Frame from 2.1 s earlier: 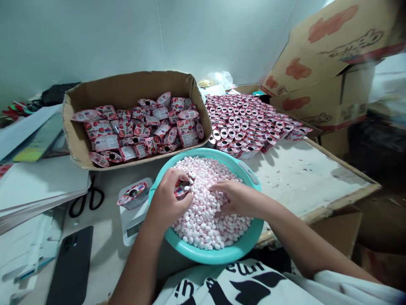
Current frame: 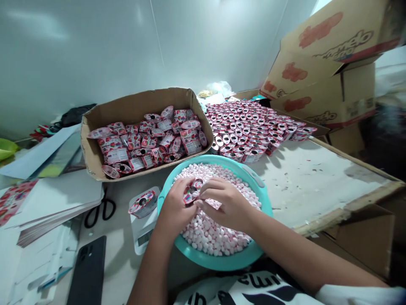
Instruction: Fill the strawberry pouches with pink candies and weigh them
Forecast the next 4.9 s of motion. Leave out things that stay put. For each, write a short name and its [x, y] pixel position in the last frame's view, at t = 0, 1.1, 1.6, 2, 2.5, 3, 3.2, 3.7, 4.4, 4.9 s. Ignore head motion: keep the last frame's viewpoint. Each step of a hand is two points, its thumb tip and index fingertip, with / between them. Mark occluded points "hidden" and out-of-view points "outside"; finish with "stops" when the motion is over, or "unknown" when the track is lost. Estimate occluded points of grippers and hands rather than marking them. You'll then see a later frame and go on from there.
strawberry-print candy pouch: [193, 191] [191, 188] [195, 194] [195, 194] [209, 178] [215, 173] stops
strawberry-print candy pouch: [143, 203] [143, 203] [143, 205] [144, 206] [168, 194] [177, 193] [180, 193] [175, 195] [180, 198] [166, 197]
left hand: [194, 200]/[197, 179] [199, 194]/[185, 170] [145, 216]/[136, 198] [151, 212]/[144, 200] [165, 199]/[166, 185] [170, 198]/[178, 188] [170, 199]/[179, 188] [164, 200]/[174, 188] [166, 202]/[178, 191] [158, 204]/[160, 190]
right hand: [198, 200]/[198, 204] [202, 193]/[194, 175] [203, 200]/[198, 188] [198, 202]/[193, 177] [207, 183]/[207, 171] [216, 179]/[215, 165] stops

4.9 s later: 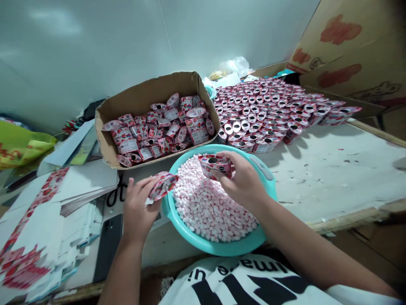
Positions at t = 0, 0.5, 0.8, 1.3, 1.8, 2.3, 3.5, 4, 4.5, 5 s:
strawberry-print candy pouch: [163, 186] [147, 192] [146, 192] [107, 190] [106, 193] [145, 191] stops
strawberry-print candy pouch: hidden hidden hidden hidden hidden hidden hidden [117, 189] [128, 182] [132, 183]
left hand: [160, 191]/[161, 179] [153, 197]/[144, 184] [152, 197]/[142, 183] [117, 194]/[99, 187] [118, 197]/[100, 191] [152, 196]/[141, 187] unknown
right hand: [215, 170]/[215, 157] [210, 172]/[211, 160] [209, 173]/[210, 161] [209, 174]/[211, 161] [210, 174]/[210, 161] [210, 175]/[208, 162] [213, 173]/[209, 162] [208, 174]/[205, 168] [180, 192]/[181, 198] [181, 193]/[179, 196]

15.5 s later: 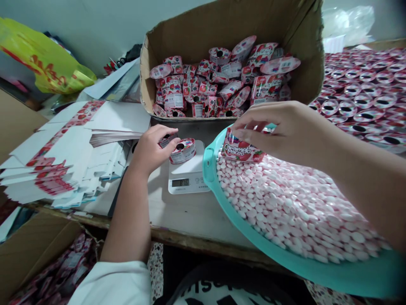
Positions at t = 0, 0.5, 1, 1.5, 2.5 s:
left hand: [179, 139]/[180, 132] [187, 141]/[188, 136] [245, 191]/[240, 192] [216, 159]/[218, 160] [179, 139]/[179, 133]

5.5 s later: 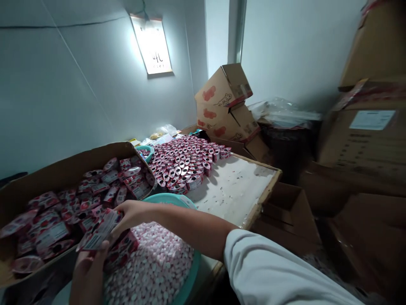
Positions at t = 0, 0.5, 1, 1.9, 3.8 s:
strawberry-print candy pouch: [101, 230] [217, 184] [211, 179] [207, 179] [212, 169]
left hand: [116, 238]/[111, 235] [125, 238]/[118, 235] [122, 243]/[118, 235] [123, 242]/[118, 236] [125, 244]/[121, 235]
right hand: [110, 246]/[113, 228] [209, 190]/[213, 185] [207, 183]/[212, 181] [206, 187]/[203, 173] [212, 169]/[214, 164]

